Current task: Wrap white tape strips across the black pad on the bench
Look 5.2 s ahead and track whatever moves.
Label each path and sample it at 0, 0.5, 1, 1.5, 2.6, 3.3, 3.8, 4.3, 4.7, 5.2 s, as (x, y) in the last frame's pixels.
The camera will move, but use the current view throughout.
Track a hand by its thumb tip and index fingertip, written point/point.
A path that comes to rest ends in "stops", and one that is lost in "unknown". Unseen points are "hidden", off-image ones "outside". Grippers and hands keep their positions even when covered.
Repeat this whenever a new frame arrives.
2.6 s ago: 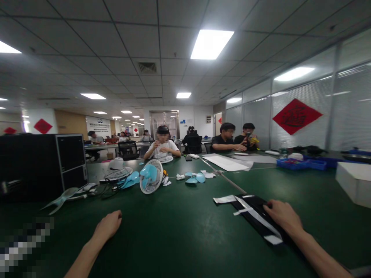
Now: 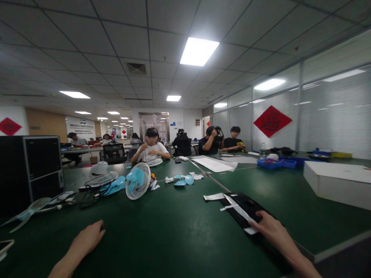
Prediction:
black pad: (246, 212) (246, 212) (246, 212) (245, 212) (158, 238) stops
joined white tape strips: (234, 205) (226, 200) (202, 210) (202, 210) (202, 210) (202, 210) (203, 210) (211, 188) (182, 189) (159, 219)
left hand: (101, 231)/(103, 229) (101, 232)/(102, 229) (101, 232)/(102, 229) (102, 232)/(103, 228) (135, 228)/(134, 214) (142, 236)/(140, 220) (141, 236)/(139, 221) (142, 235)/(139, 219) (128, 206)/(131, 198) (142, 221)/(141, 228)
right hand: (251, 219)/(254, 216) (236, 193)/(234, 189) (217, 225)/(216, 228) (248, 200)/(250, 205) (157, 219)/(155, 212) (211, 217)/(212, 214) (217, 224)/(215, 228) (227, 204)/(225, 205) (208, 198)/(206, 202) (187, 217)/(185, 218)

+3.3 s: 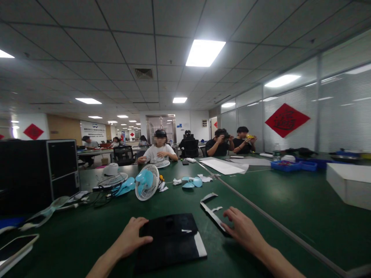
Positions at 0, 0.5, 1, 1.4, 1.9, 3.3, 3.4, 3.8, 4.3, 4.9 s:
joined white tape strips: (212, 214) (213, 214) (221, 191) (191, 192) (169, 221) (169, 243) stops
left hand: (151, 238)/(149, 222) (151, 238)/(149, 222) (151, 237)/(149, 221) (139, 208)/(141, 200) (152, 223)/(151, 230) (150, 248)/(140, 254) (148, 248)/(140, 253) (152, 249)/(166, 251) (156, 245)/(167, 250) (156, 245)/(165, 251)
right hand: (222, 222)/(222, 218) (228, 230)/(227, 234) (239, 209)/(237, 209) (218, 202)/(216, 205) (196, 220)/(195, 222) (195, 237)/(193, 236) (196, 237)/(193, 235) (195, 237)/(193, 234) (176, 253)/(167, 254) (174, 274)/(169, 267)

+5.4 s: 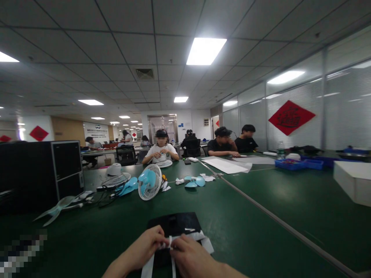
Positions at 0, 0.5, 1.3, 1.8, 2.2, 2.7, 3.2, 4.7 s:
black pad: (173, 239) (173, 239) (173, 239) (174, 241) (180, 235) (256, 212) (269, 224) (276, 224)
joined white tape strips: (172, 242) (172, 242) (172, 242) (173, 242) (178, 231) (252, 205) (262, 216) (232, 182)
left hand: (161, 244)/(169, 250) (160, 246)/(164, 252) (148, 250)/(151, 243) (126, 224)/(126, 226) (121, 227)/(121, 229) stops

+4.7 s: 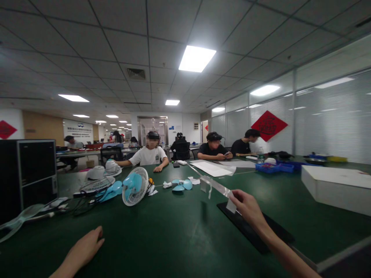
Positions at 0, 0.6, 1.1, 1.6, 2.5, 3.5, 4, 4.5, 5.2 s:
black pad: (254, 225) (254, 225) (254, 225) (255, 224) (183, 238) (150, 251) (152, 248) (151, 249) (150, 254)
joined white tape strips: (214, 185) (197, 200) (195, 201) (195, 201) (195, 201) (195, 201) (199, 200) (209, 185) (152, 231)
left hand: (101, 239)/(100, 239) (101, 240)/(101, 238) (101, 240)/(101, 239) (102, 240)/(102, 239) (117, 224)/(117, 225) (134, 254)/(136, 228) (134, 252)/(136, 228) (135, 253)/(136, 227) (134, 224)/(133, 242)
right hand: (229, 194)/(227, 195) (201, 209)/(199, 207) (214, 204)/(214, 202) (252, 210)/(254, 210) (185, 214)/(182, 212) (184, 213)/(183, 206) (205, 209)/(202, 210) (215, 190)/(213, 190) (181, 225)/(180, 226)

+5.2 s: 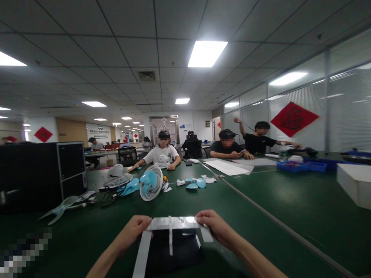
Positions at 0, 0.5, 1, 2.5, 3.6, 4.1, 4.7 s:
joined white tape strips: (172, 222) (170, 246) (168, 247) (164, 249) (166, 250) stops
left hand: (153, 217)/(152, 234) (156, 249)/(144, 257) (154, 250)/(140, 256) (160, 253)/(164, 258) (164, 253)/(166, 258) stops
right hand: (197, 221)/(195, 222) (198, 239)/(195, 240) (195, 242)/(192, 242) (172, 269)/(165, 269) outside/(170, 277) unknown

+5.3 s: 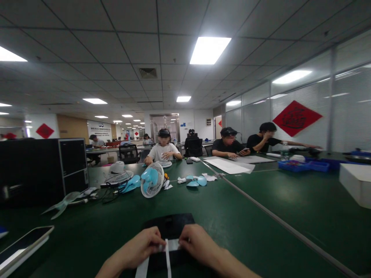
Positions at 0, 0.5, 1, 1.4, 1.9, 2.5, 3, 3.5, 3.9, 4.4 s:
black pad: (169, 240) (169, 240) (169, 240) (169, 243) (187, 225) (258, 219) (264, 222) stops
joined white tape strips: (169, 245) (169, 244) (169, 245) (167, 245) (178, 218) (248, 211) (249, 213) (248, 214) (243, 207) (219, 178)
left hand: (161, 248)/(167, 253) (146, 250)/(149, 246) (142, 250)/(144, 244) (130, 228)/(129, 229) stops
right hand: (184, 242)/(180, 246) (197, 241)/(192, 240) (195, 226)/(193, 229) (169, 224)/(165, 219) (188, 205)/(188, 204) (263, 206)/(264, 210) (269, 218)/(278, 225) (271, 233)/(271, 227) (256, 205)/(251, 201) (228, 195)/(222, 193)

